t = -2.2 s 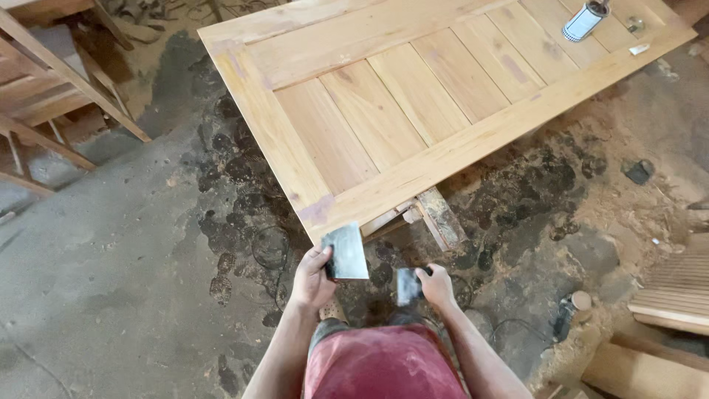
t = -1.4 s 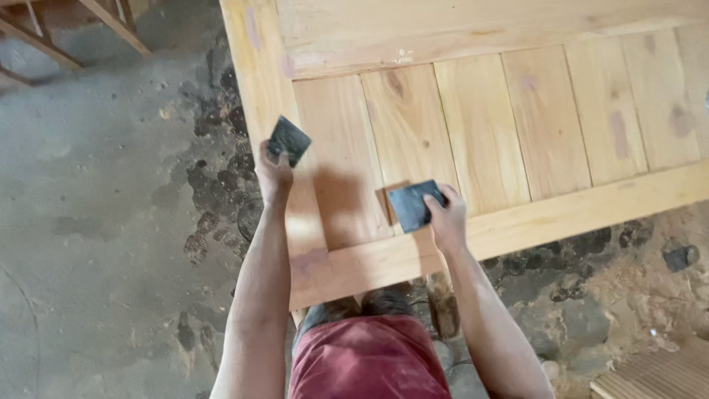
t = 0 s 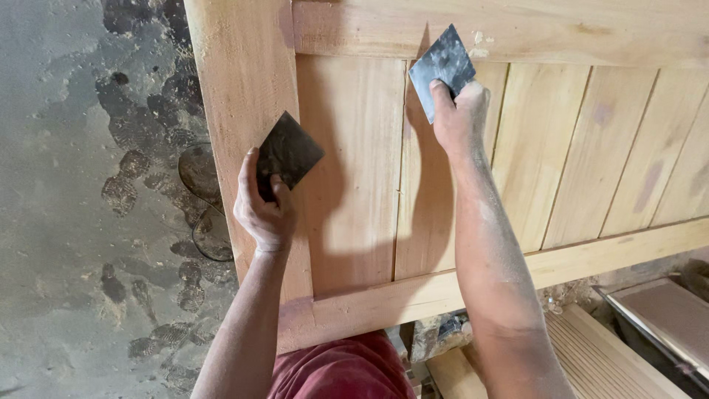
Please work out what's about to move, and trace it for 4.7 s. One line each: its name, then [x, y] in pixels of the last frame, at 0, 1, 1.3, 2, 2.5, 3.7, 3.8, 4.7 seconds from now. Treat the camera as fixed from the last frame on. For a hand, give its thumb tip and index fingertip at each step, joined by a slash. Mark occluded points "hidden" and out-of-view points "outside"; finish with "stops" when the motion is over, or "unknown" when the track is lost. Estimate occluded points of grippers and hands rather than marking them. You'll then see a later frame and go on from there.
square metal scraper: [288, 155] [289, 153] [292, 154] [473, 200] [475, 197] [540, 239] [558, 239] [663, 222]
square metal scraper: [442, 73] [442, 135] [439, 248] [497, 329] [526, 314] [623, 353] [630, 349] outside
left hand: [269, 177]/[249, 148] [269, 176]/[252, 148] [271, 174]/[253, 145] [455, 206]/[463, 184] [461, 201]/[467, 179] [534, 243]/[533, 228] [552, 243]/[553, 227] [655, 224]/[665, 203]
right hand: [435, 82]/[440, 92] [434, 142]/[435, 150] [432, 254]/[429, 263] [496, 335]/[489, 335] [527, 317]/[520, 315] [620, 353]/[607, 357] [628, 348]/[614, 353] outside

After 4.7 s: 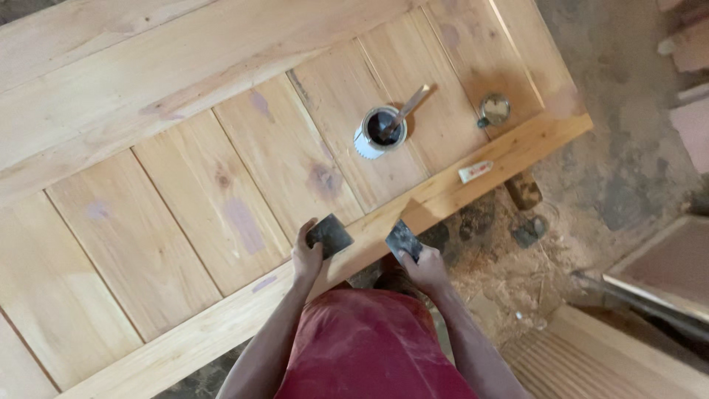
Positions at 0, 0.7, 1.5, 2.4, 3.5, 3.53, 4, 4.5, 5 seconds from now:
square metal scraper: [329, 237] [379, 216] [387, 218] [384, 220] stops
square metal scraper: [403, 242] [439, 170] [438, 137] [422, 92] [415, 97] stops
left hand: [315, 245]/[312, 219] [367, 218]/[368, 208] [377, 218]/[375, 212] [376, 222]/[375, 218] stops
right hand: [401, 251]/[403, 247] [440, 183]/[432, 181] [436, 147]/[441, 156] [436, 73]/[442, 86] [425, 27]/[437, 39] [425, 27]/[438, 37] [428, 42]/[432, 39] stops

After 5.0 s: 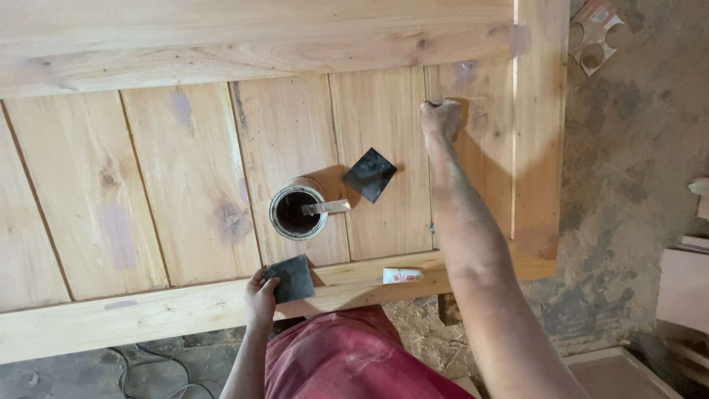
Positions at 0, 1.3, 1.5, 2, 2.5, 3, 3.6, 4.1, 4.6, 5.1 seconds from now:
square metal scraper: [288, 279] [289, 274] [288, 272] [291, 273] [288, 275] [296, 269] [294, 277] [268, 326] [227, 359] [264, 303]
left hand: [275, 278]/[277, 269] [280, 271]/[273, 256] [279, 268]/[275, 251] [283, 268]/[278, 249] [277, 268]/[276, 252] [280, 262]/[277, 249] [279, 271]/[266, 263] [258, 317]/[256, 310] [223, 348]/[225, 340] [253, 288]/[246, 279]
right hand: [424, 104]/[432, 109] [400, 244]/[400, 244] [380, 277]/[382, 274] [362, 308]/[366, 303] [354, 303]/[361, 295] [361, 292]/[367, 286] [368, 261]/[371, 255] [319, 291]/[323, 280] [294, 317]/[298, 303] [335, 275]/[341, 263]

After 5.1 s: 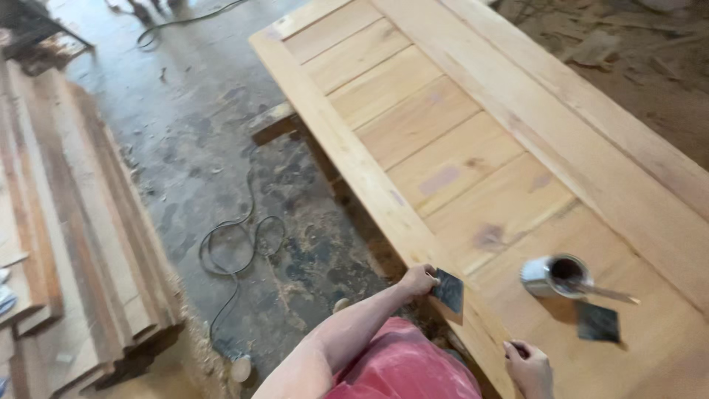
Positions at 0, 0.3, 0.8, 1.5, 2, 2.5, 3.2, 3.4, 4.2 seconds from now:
square metal scraper: [446, 290] [464, 298] [480, 305] [486, 303] stops
wooden stirring stick: [604, 293] [604, 293] [604, 293] [612, 287] [608, 302] [610, 309] [605, 314] [604, 317] [616, 312]
open tin can of filler: [555, 277] [555, 277] [555, 277] [564, 283] [573, 289] [579, 293] [581, 296] stops
left hand: [437, 279]/[433, 271] [453, 290]/[450, 282] [465, 289]/[461, 266] [552, 299]/[571, 254] [560, 302]/[587, 265] [562, 303]/[595, 267] [565, 306]/[598, 273] [563, 308]/[599, 275] [571, 310]/[601, 274]
right hand: [503, 337]/[507, 338] [540, 367]/[543, 368] [550, 366]/[552, 366] [595, 287]/[595, 290] [589, 309]/[594, 307] [593, 312]/[593, 308] [586, 314]/[587, 308] [588, 319]/[588, 313] [598, 318]/[599, 312]

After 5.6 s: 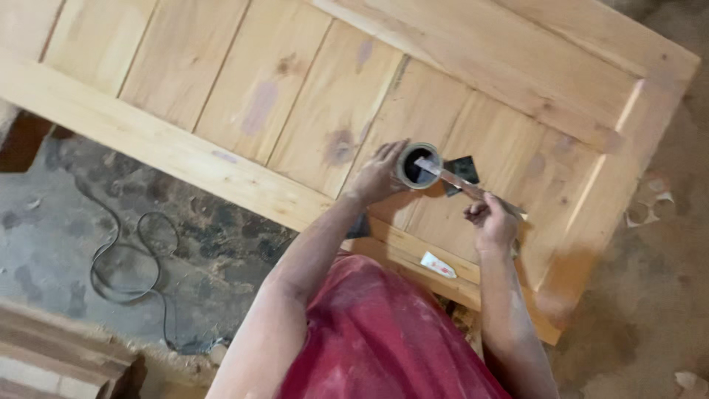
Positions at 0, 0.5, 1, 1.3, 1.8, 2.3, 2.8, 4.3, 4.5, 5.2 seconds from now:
square metal scraper: [358, 226] [356, 216] [362, 225] [369, 216] [405, 229] [401, 235] [388, 216] [388, 146] stops
wooden stirring stick: [468, 187] [472, 193] [477, 211] [489, 231] [492, 256] [512, 274] [486, 267] [428, 168] [432, 162] [440, 163]
left hand: [412, 191]/[407, 138] [350, 207]/[351, 184] [343, 226]/[354, 200] [361, 208]/[364, 196] [383, 190]/[395, 191] [386, 194]/[398, 198] [371, 192]/[382, 195] [367, 156]/[381, 148] stops
right hand: [491, 197]/[482, 199] [496, 205]/[488, 206] [500, 221]/[493, 222] [512, 249]/[495, 231] [521, 263]/[507, 251] [541, 280]/[524, 267] [492, 279]/[490, 272] [418, 173]/[416, 166] [423, 167]/[423, 163] [432, 165]/[431, 163]

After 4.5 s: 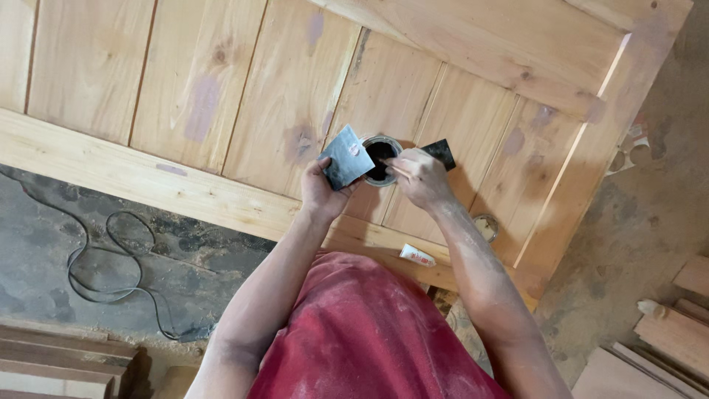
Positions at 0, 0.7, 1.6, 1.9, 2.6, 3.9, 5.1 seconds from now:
square metal scraper: [346, 157] [347, 158] [364, 178] [368, 190] [329, 196] [304, 227] [304, 227]
square metal scraper: [436, 156] [436, 156] [436, 156] [436, 156] [436, 156] [449, 191] [432, 185]
wooden stirring stick: [397, 168] [406, 170] [468, 210] [471, 231] [438, 203] [401, 191] [401, 191]
small white tube with red label: [418, 255] [418, 255] [418, 255] [418, 255] [418, 255] hidden [263, 271]
left hand: [327, 159]/[343, 146] [329, 159]/[345, 147] [343, 169]/[356, 167] [348, 177]/[362, 176] [309, 188]/[319, 186] [421, 265]/[426, 256] [270, 273]/[272, 257]
right hand: [389, 170]/[389, 165] [399, 167]/[397, 165] [498, 221]/[484, 217] [490, 245]/[482, 236] [435, 211]/[443, 200] [459, 178]/[478, 156] [439, 195]/[442, 187]

